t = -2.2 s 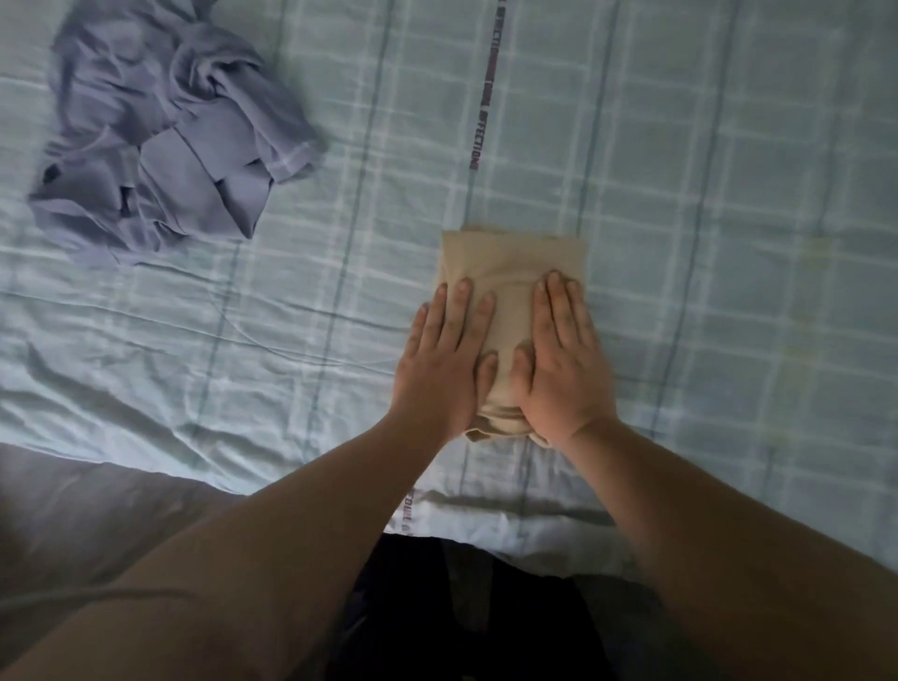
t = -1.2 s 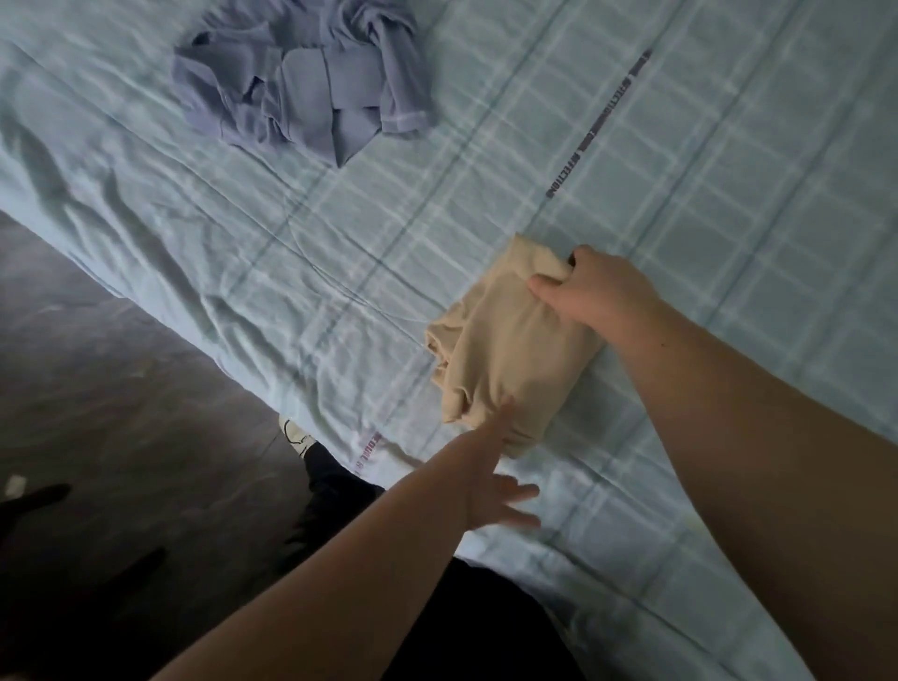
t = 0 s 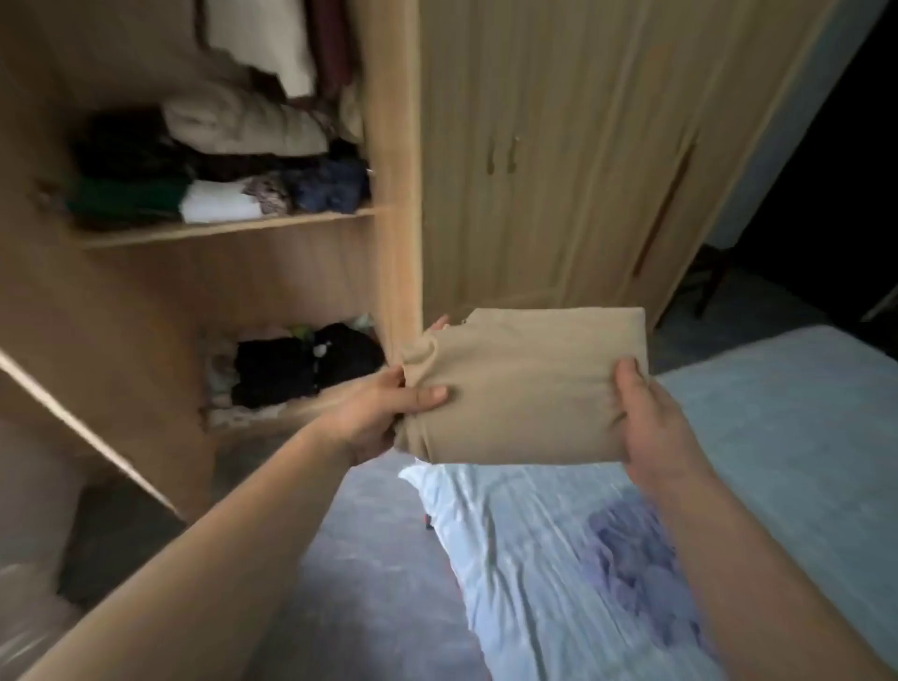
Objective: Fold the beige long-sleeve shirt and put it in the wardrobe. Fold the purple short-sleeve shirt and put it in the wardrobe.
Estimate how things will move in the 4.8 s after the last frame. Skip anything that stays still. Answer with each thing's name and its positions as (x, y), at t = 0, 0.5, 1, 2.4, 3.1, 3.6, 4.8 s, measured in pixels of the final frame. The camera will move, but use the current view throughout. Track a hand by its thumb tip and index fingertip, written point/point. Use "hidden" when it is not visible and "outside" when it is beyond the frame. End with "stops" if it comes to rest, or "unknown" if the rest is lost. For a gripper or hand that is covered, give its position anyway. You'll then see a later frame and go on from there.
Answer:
beige long-sleeve shirt: (526, 386) (252, 266) (214, 193) (234, 172) (231, 171) (231, 171) hidden
left hand: (459, 400)/(452, 351) (184, 260)/(206, 264) (153, 162)/(163, 178) (204, 158)/(197, 145) (235, 190)/(227, 180) (228, 173)/(225, 174) (465, 439)/(501, 424)
right hand: (617, 352)/(585, 372) (325, 220)/(309, 234) (266, 153)/(269, 184) (264, 158)/(283, 162) (249, 192)/(259, 184) (243, 170)/(253, 167) (493, 511)/(552, 510)

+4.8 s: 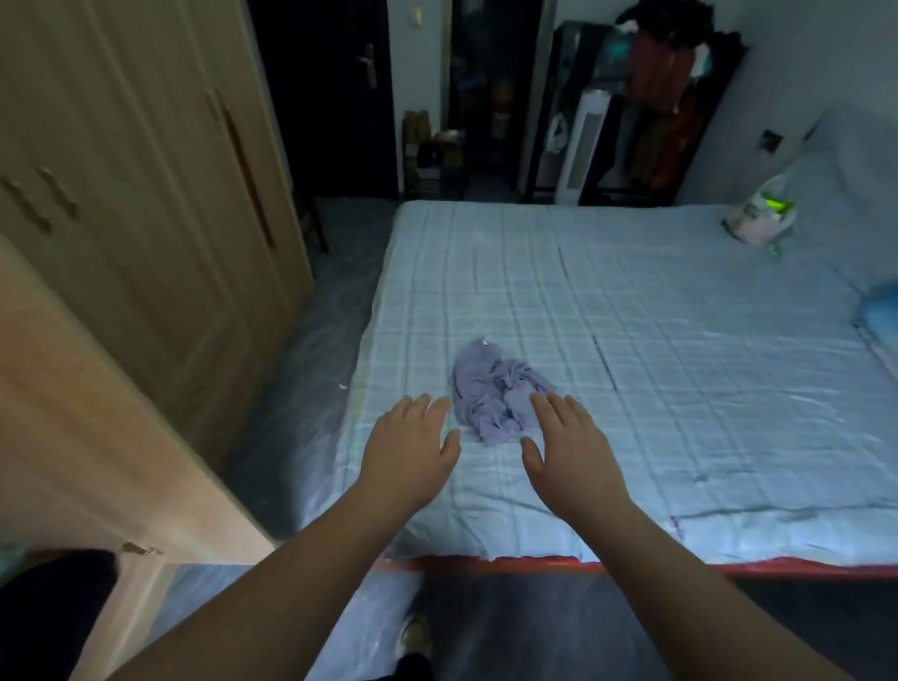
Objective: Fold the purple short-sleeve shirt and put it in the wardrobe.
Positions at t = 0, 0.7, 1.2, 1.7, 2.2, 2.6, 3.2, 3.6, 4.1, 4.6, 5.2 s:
purple short-sleeve polo shirt: (498, 392) (498, 392) (498, 392) (495, 382) (498, 363) (525, 328) (711, 319) (788, 313) (759, 309) (784, 291) (820, 309)
left hand: (454, 429)/(440, 398) (477, 341)/(464, 348) (467, 347)/(464, 349) (507, 414)/(492, 404) (514, 389)/(510, 383) (545, 325)/(543, 319) (754, 207)/(753, 218) (860, 158)/(868, 168) (774, 178)/(762, 183) (763, 280)/(752, 272) (814, 193)/(822, 218)
right hand: (526, 437)/(538, 396) (523, 352)/(530, 337) (524, 361)/(525, 351) (520, 410)/(515, 389) (529, 377)/(534, 378) (562, 308)/(568, 313) (774, 229)/(775, 248) (828, 222)/(818, 224) (839, 186)/(833, 184) (872, 161)/(881, 153) outside

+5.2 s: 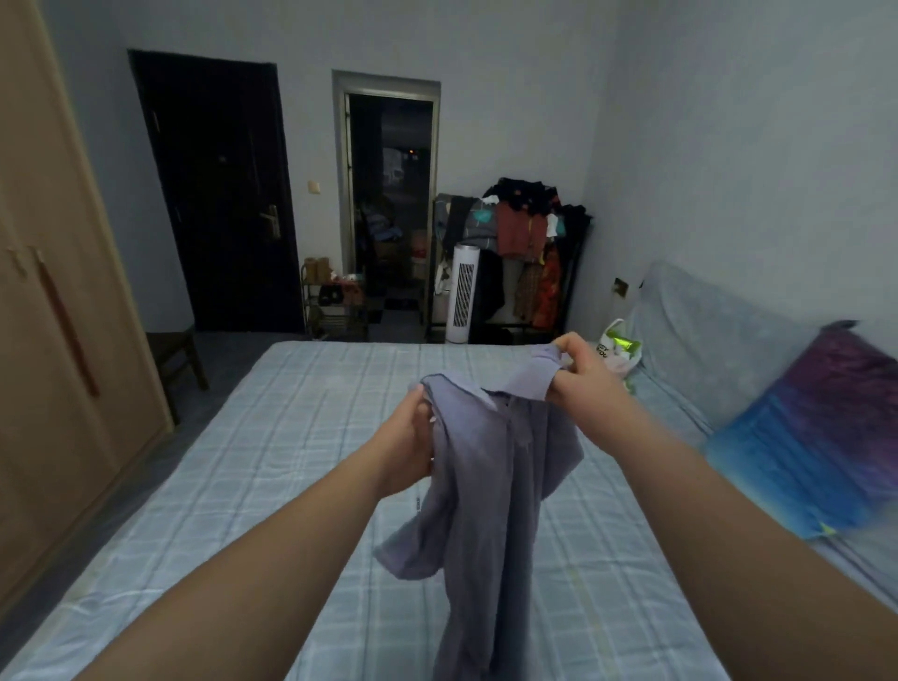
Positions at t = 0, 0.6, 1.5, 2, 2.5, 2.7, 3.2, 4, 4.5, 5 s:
purple short-sleeve polo shirt: (488, 513) (461, 533) (377, 527) (331, 587) (383, 579) (411, 568) (427, 561) (428, 559) (428, 578) (428, 578)
left hand: (440, 382)/(471, 405) (410, 363)/(427, 352) (271, 372)/(262, 372) (204, 420)/(221, 419) (278, 408)/(284, 404) (317, 430)/(324, 427) (357, 466)/(354, 476) (370, 485)/(367, 472) (395, 551)/(392, 530) (390, 672)/(388, 643)
right hand: (536, 369)/(544, 365) (564, 455)/(566, 413) (529, 403)/(520, 396) (501, 423)/(500, 434) (514, 421)/(499, 411) (497, 437)/(498, 434) (468, 469)/(470, 473) (466, 491)/(470, 486) (451, 535)/(455, 515) (470, 669)/(471, 644)

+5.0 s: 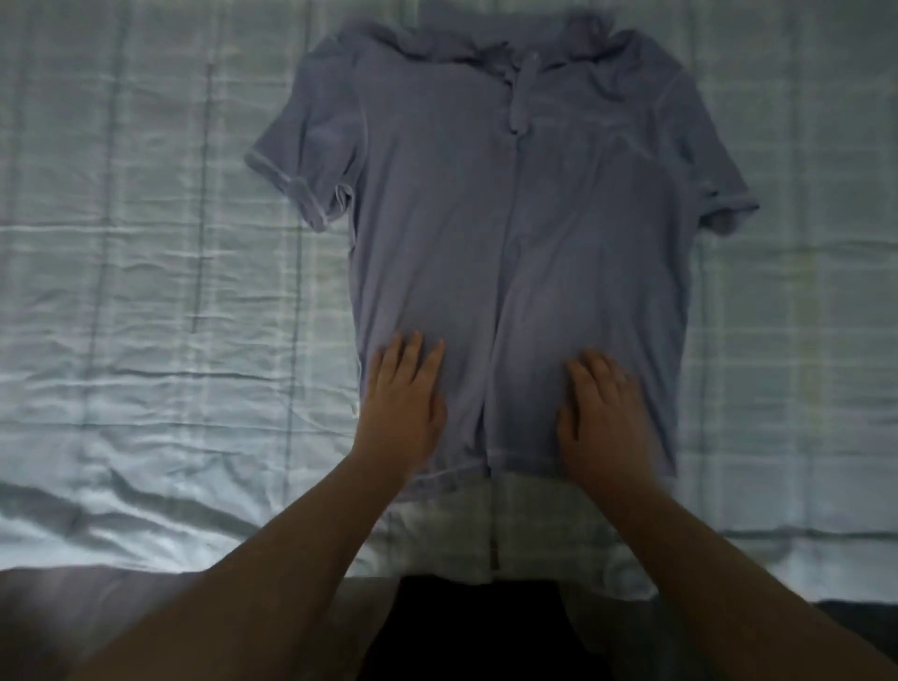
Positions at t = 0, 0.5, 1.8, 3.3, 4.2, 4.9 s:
purple short-sleeve polo shirt: (512, 260) (512, 267) (509, 296) (521, 245) (547, 214) (536, 220)
left hand: (437, 396)/(433, 349) (386, 465)/(372, 471) (325, 469)/(316, 418) (701, 143)/(706, 104) (704, 147)/(696, 105) (676, 77)/(679, 62)
right hand: (569, 408)/(575, 367) (654, 469)/(685, 470) (700, 489)/(717, 453) (844, 69)/(841, 68) (802, 136)/(803, 149) (796, 116)/(793, 106)

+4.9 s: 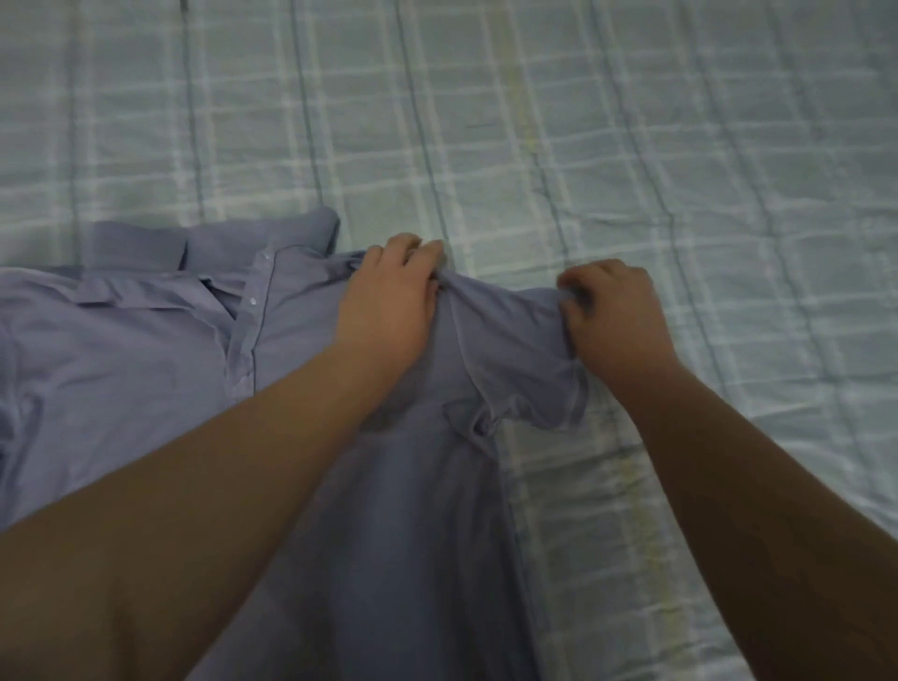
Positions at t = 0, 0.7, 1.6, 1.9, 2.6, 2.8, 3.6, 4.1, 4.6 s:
purple short-sleeve polo shirt: (253, 527) (260, 507) (247, 534) (239, 553) (230, 565) (240, 551) (220, 567) (184, 591) (13, 624)
left hand: (425, 280)/(429, 257) (428, 270)/(431, 235) (463, 352)/(448, 296) (400, 370)/(390, 307) (289, 330)/(295, 330) (325, 306)/(308, 308) (181, 384)/(188, 343) outside outside
right hand: (572, 301)/(568, 286) (592, 264)/(616, 247) (570, 294)/(574, 296) (550, 290)/(561, 284) (397, 379)/(390, 357) (392, 365)/(399, 317) (272, 415)/(282, 343) outside outside

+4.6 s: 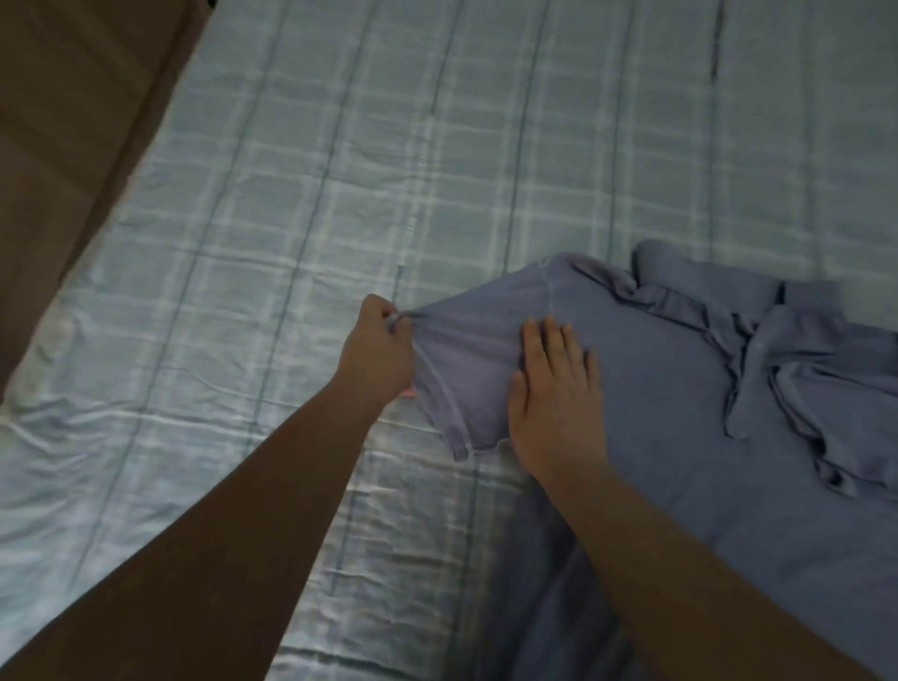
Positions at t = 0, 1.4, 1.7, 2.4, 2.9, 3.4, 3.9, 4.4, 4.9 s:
purple short-sleeve polo shirt: (716, 562) (707, 517) (707, 517) (687, 510) (677, 517) (664, 514) (650, 509) stops
left hand: (406, 316)/(405, 319) (647, 399)/(634, 352) (654, 372)/(639, 341) (647, 259)/(640, 260) (660, 288)/(658, 287) (652, 275)/(645, 279) (701, 341)/(685, 295) (724, 376)/(693, 320) outside/(604, 676)
right hand: (522, 373)/(534, 327) (678, 407)/(691, 361) (737, 384)/(727, 359) (866, 285)/(871, 268) (880, 326)/(884, 339) (876, 331)/(869, 315) (796, 353)/(804, 313) (812, 377)/(817, 336) outside

